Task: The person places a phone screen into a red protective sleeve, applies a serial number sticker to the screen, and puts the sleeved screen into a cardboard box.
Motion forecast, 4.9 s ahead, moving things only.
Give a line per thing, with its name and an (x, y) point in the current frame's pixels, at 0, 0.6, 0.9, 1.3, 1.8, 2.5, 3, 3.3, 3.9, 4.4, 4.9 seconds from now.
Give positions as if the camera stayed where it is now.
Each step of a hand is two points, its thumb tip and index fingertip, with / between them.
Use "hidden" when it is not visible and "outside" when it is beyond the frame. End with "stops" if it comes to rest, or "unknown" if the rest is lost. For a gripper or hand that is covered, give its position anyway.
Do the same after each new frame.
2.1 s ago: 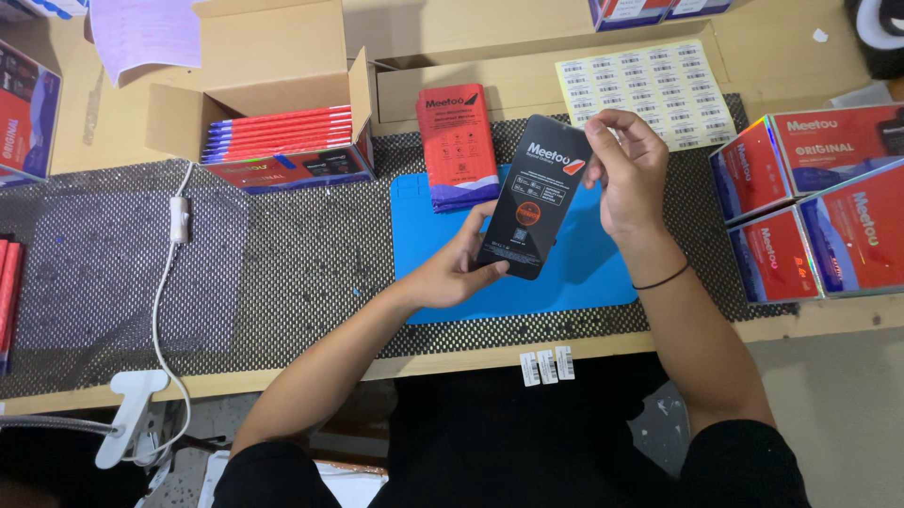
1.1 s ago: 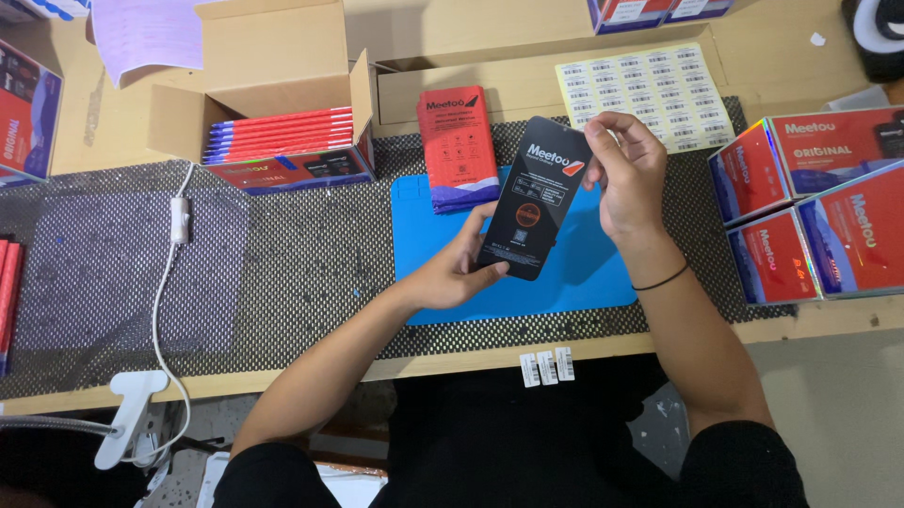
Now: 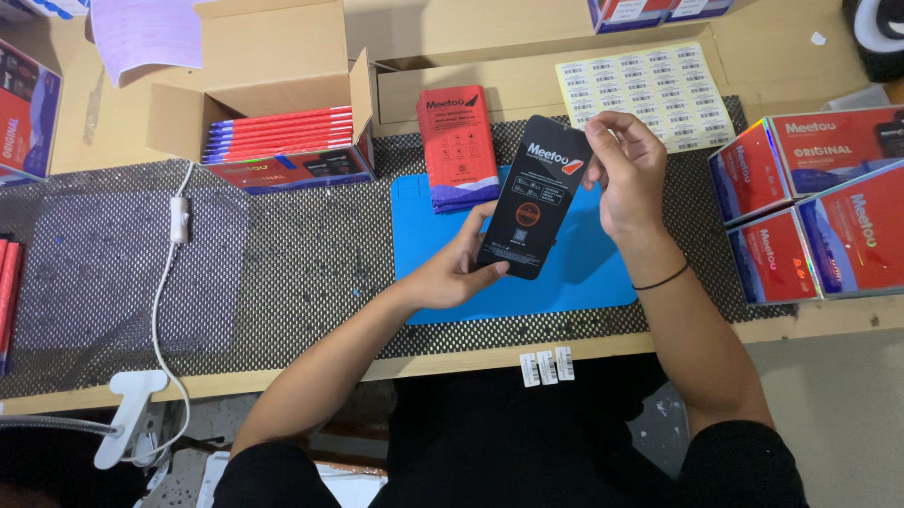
phone screen with orange flex cable: (534, 198) (533, 198) (534, 197) (533, 197) (533, 197) (535, 196) (537, 198) (537, 212) (499, 206) (490, 158) (511, 135)
left hand: (507, 265)/(518, 203) (507, 264)/(518, 204) (506, 264)/(517, 204) (506, 264)/(516, 204) (506, 264)/(516, 202) (508, 264)/(517, 202) (507, 265)/(516, 201) (495, 270)/(516, 211) (479, 252)/(526, 230) (480, 209)/(492, 186) (508, 243)/(509, 228)
right hand: (592, 125)/(594, 125) (593, 124)/(592, 124) (592, 123)/(592, 123) (592, 123)/(592, 123) (599, 118)/(594, 123) (558, 144)/(560, 150) (634, 117)/(573, 148) (583, 174)/(535, 177) (524, 212)/(521, 204) (497, 206)/(494, 190) (524, 186)/(512, 169)

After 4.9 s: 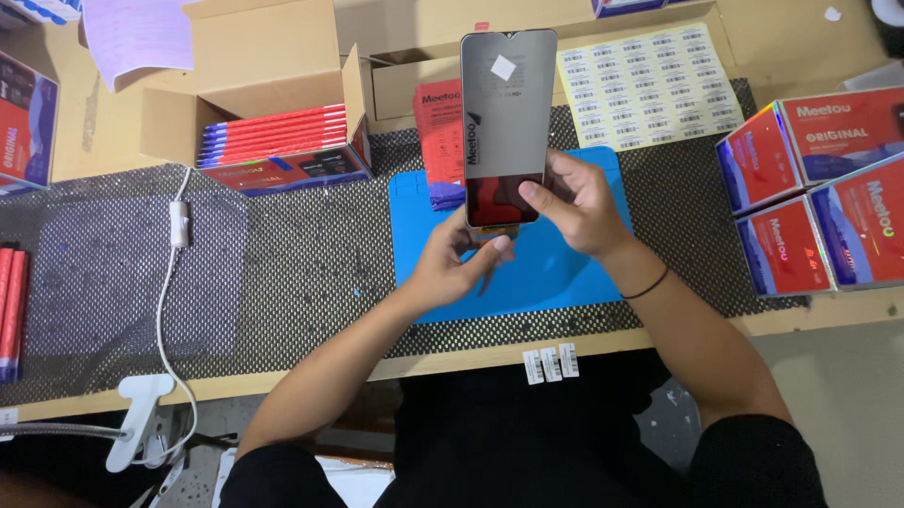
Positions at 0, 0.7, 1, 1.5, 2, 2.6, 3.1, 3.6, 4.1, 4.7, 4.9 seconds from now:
phone screen with orange flex cable: (506, 130) (498, 131) (494, 136) (487, 140) (528, 100) (585, 68) (533, 93) (517, 110) (507, 124) (467, 166) (468, 168)
left hand: (506, 242)/(506, 226) (484, 226)/(511, 221) (494, 232)/(505, 229) (512, 233)/(508, 222) (512, 243)/(529, 226) (536, 287)/(532, 250) (526, 268)/(532, 260) (519, 262)/(522, 255) (436, 225)/(416, 189) (467, 207)/(460, 182) (467, 210)/(460, 187)
right hand: (521, 183)/(508, 166) (518, 172)/(503, 156) (508, 177)/(495, 160) (500, 185)/(487, 170) (544, 150)/(532, 140) (601, 117)/(589, 89) (549, 139)/(539, 145) (533, 143)/(523, 142) (518, 165)/(509, 153) (507, 212)/(509, 162) (529, 255)/(525, 217)

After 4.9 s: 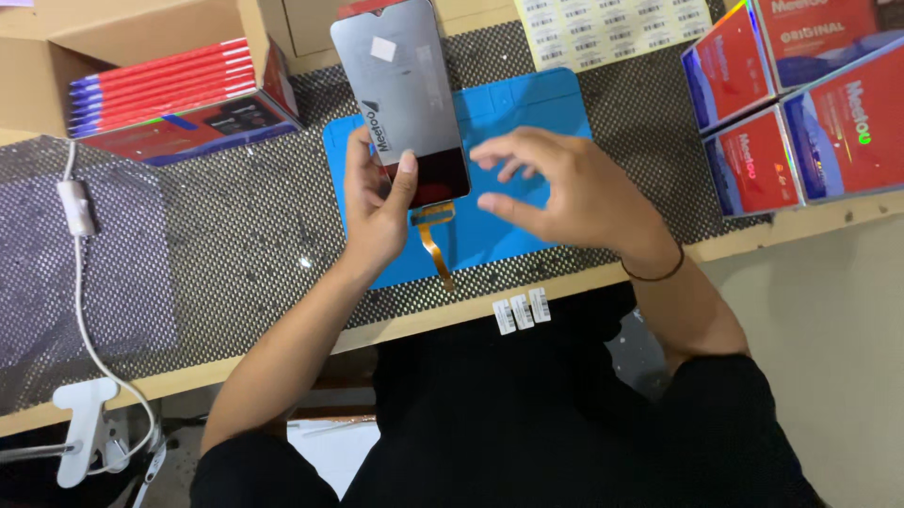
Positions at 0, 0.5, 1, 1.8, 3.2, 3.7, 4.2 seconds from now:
phone screen with orange flex cable: (403, 104) (431, 114) (428, 119) (430, 122) (460, 127) (462, 119) (482, 112)
white barcode sticker: (540, 305) (543, 304) (575, 241) (428, 125) (450, 123) (452, 118) (473, 112)
left hand: (409, 156)/(397, 129) (430, 161)/(421, 137) (426, 161)/(418, 137) (423, 166)/(421, 144) unknown
right hand: (484, 203)/(475, 158) (545, 329)/(544, 306) (554, 249)/(586, 258) (435, 119)/(466, 75) (451, 110)/(460, 66) (456, 105)/(469, 65) (476, 100)/(491, 35)

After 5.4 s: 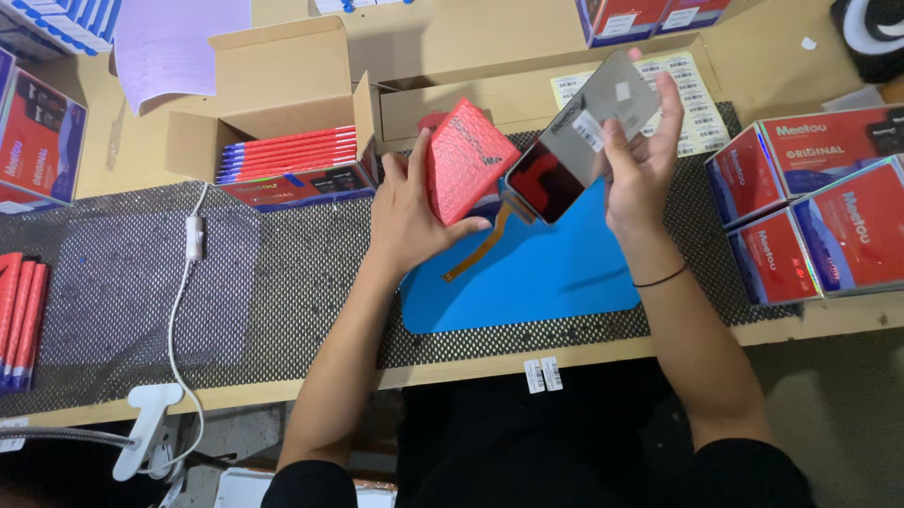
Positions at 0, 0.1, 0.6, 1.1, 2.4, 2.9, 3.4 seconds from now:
phone screen with orange flex cable: (583, 137) (602, 121) (622, 107) (598, 119) hidden hidden hidden
white barcode sticker: (590, 130) (613, 117) (632, 107) (607, 118) hidden hidden hidden
red Meetoo protective sleeve: (465, 162) (473, 172) (496, 189) (492, 180) (480, 194) (272, 81) (312, 122)
left hand: (487, 221)/(426, 131) (495, 224)/(442, 140) (502, 224)/(468, 155) (508, 227)/(452, 145) (459, 198)/(459, 178) (227, 92)/(245, 80) (287, 127)/(301, 121)
right hand: (610, 121)/(662, 79) (635, 111)/(690, 76) (657, 105)/(723, 82) (627, 117)/(689, 90) (527, 173)/(533, 134) (557, 159)/(547, 138) (557, 161)/(544, 140)

